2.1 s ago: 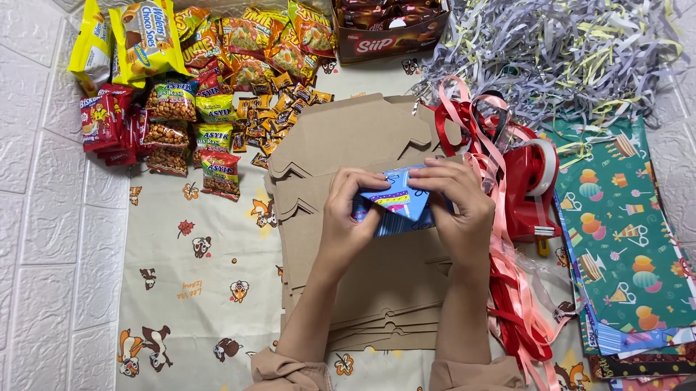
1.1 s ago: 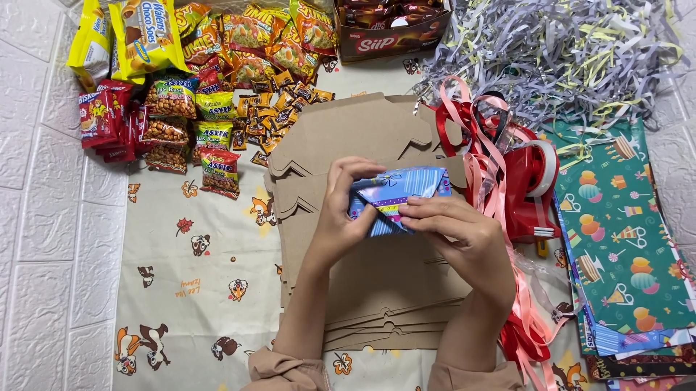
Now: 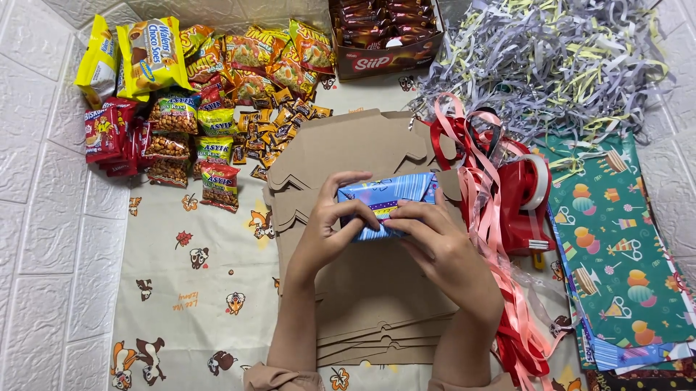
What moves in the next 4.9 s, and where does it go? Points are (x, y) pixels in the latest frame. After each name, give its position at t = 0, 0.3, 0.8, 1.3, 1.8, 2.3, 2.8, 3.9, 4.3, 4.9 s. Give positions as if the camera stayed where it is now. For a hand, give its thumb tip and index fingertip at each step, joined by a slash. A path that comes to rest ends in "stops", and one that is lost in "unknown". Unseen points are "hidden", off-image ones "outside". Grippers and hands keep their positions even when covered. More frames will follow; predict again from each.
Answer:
box wrapped in blue patterned paper: (386, 205) (386, 196) (384, 188) (387, 186) (393, 188) (392, 189) (388, 198) (387, 200) stops
left hand: (362, 219)/(378, 225) (369, 212)/(386, 208) (393, 218)/(389, 199) (391, 217)/(393, 214) (390, 219)/(398, 220) (389, 222)/(397, 223) (382, 225)/(390, 228) (382, 231)/(390, 235) (381, 228)/(381, 228) (384, 233)/(376, 215)
right hand: (402, 241)/(387, 226) (402, 222)/(390, 219) (400, 208)/(396, 217) (418, 205)/(414, 197) (457, 191)/(419, 171) (522, 204)/(512, 180) (550, 233)/(550, 233) (528, 253)/(530, 256) (535, 259)/(536, 261) (474, 248)/(521, 212)

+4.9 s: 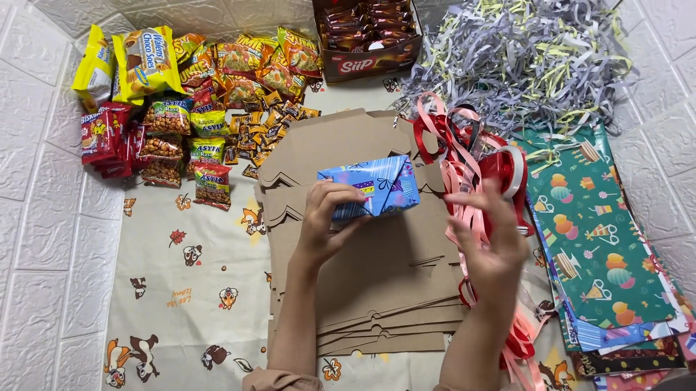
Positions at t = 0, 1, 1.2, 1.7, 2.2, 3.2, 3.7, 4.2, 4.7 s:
left hand: (370, 217)/(361, 199) (369, 211)/(360, 189) (371, 210)/(370, 194) (371, 213)/(374, 209) (371, 214)/(374, 211) (370, 215)/(357, 202) (370, 213)/(357, 201) (367, 213)/(349, 200) (367, 212)/(350, 198)
right hand: (451, 222)/(490, 184) (373, 199)/(365, 181) (376, 202)/(368, 185) (402, 205)/(395, 202) (398, 209)/(398, 203) (374, 207)/(376, 201) (374, 206)/(375, 195) (374, 208)/(372, 202) (374, 208)/(368, 195)

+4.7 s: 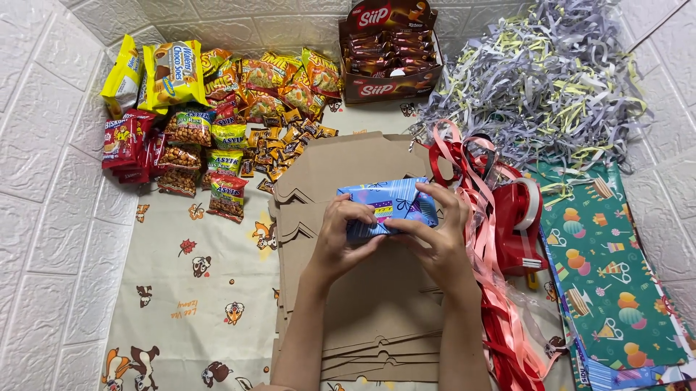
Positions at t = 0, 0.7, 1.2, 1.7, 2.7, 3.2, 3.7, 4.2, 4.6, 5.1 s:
box wrapped in blue patterned paper: (387, 206) (388, 212) (393, 242) (383, 279) (375, 233) (378, 234) (379, 249) (379, 192) (379, 192) (384, 205)
left hand: (385, 237)/(369, 222) (385, 237)/(370, 224) (388, 283)/(377, 271) (347, 306)/(336, 284) (359, 278)/(333, 242) (352, 277)/(333, 243) (340, 246)/(343, 221) (376, 222)/(331, 153) (377, 228)/(357, 178) (373, 231)/(386, 232)
right hand: (392, 234)/(388, 221) (394, 239)/(399, 219) (430, 275)/(432, 252) (446, 299)/(424, 268) (390, 269)/(412, 235) (406, 271)/(415, 237) (417, 253)/(419, 214) (395, 218)/(406, 173) (399, 219)/(397, 207) (445, 238)/(406, 215)

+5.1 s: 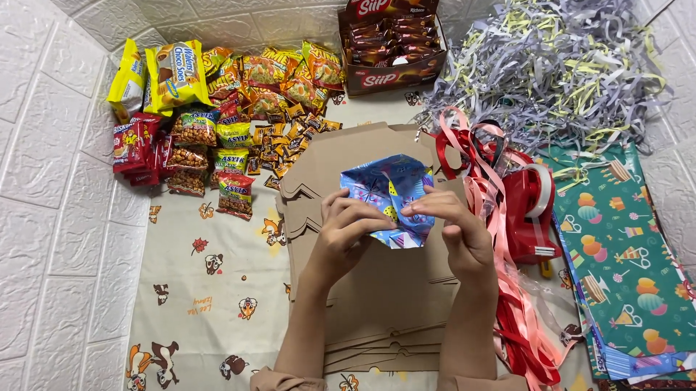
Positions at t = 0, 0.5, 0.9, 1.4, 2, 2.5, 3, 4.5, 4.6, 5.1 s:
box wrapped in blue patterned paper: (389, 201) (389, 225) (392, 234) (394, 218) (392, 216) (392, 216) (399, 207) (425, 206) (425, 207) (408, 221)
left hand: (380, 226)/(393, 227) (383, 256)/(396, 247) (392, 258)/(396, 246) (379, 263)/(370, 227) (360, 246)/(373, 226) (362, 229)/(377, 231) (347, 222)/(359, 230) (395, 229)/(384, 188) (397, 228)/(383, 187) (375, 222)/(373, 194)
right hand: (452, 232)/(413, 210) (432, 263)/(393, 229) (429, 249)/(412, 242) (449, 241)/(433, 233) (452, 232)/(433, 223) (452, 206)/(429, 211) (457, 198)/(440, 206) (412, 244)/(444, 213) (398, 247)/(427, 219) (452, 222)/(476, 192)

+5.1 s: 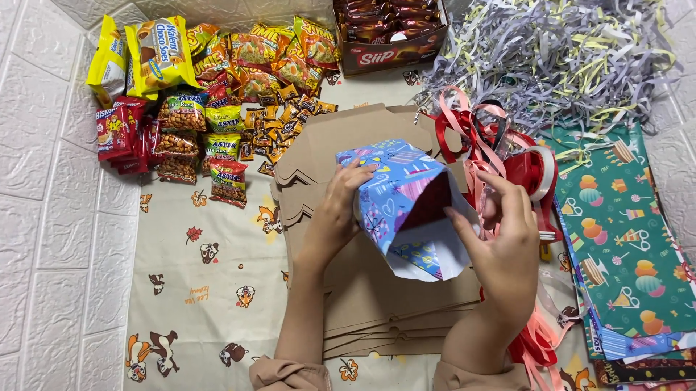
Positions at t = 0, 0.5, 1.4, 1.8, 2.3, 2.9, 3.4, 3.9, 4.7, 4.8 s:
box wrapped in blue patterned paper: (408, 206) (411, 203) (392, 182) (397, 205) (406, 214) (411, 200) (408, 184) (397, 179) stops
left hand: (374, 208)/(372, 179) (373, 205)/(367, 172) (364, 217)/(339, 156) (365, 220)/(348, 177) (377, 229)/(359, 182) (378, 220)/(359, 179) (379, 221)/(354, 169) (371, 215)/(344, 162) (380, 231)/(384, 239) (383, 229)/(381, 235)
right hand: (454, 208)/(479, 176) (492, 193)/(513, 167) (421, 217)/(436, 149) (404, 266)/(397, 245) (402, 285)/(420, 222) (404, 258)/(405, 222) (411, 228)/(389, 241) (412, 240)/(431, 219) (411, 255)/(419, 228) (464, 243)/(461, 205)

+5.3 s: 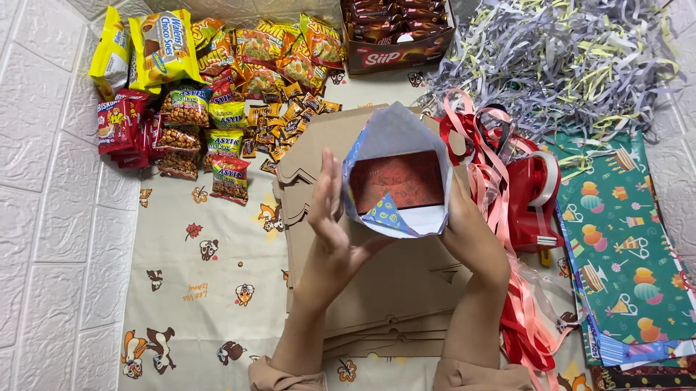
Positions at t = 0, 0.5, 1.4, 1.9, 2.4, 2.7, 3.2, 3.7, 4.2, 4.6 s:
box wrapped in blue patterned paper: (397, 176) (398, 174) (400, 173) (397, 174) (396, 176) (398, 181) (398, 185) (396, 177) (397, 192) (398, 194)
left hand: (395, 231)/(326, 177) (352, 223)/(338, 152) (359, 203)/(363, 165) (367, 197)/(387, 174) (393, 211)/(397, 198) (395, 214)/(401, 210) (391, 217)/(399, 214) (385, 214)/(395, 199) (392, 220)/(397, 210) (399, 218)/(403, 211)
right hand: (429, 214)/(437, 160) (439, 216)/(442, 151) (438, 210)/(445, 147) (438, 212)/(439, 150) (430, 211)/(433, 156) (416, 217)/(426, 152) (414, 220)/(416, 152) (406, 213)/(402, 172) (411, 215)/(406, 190) (410, 221)/(405, 192)

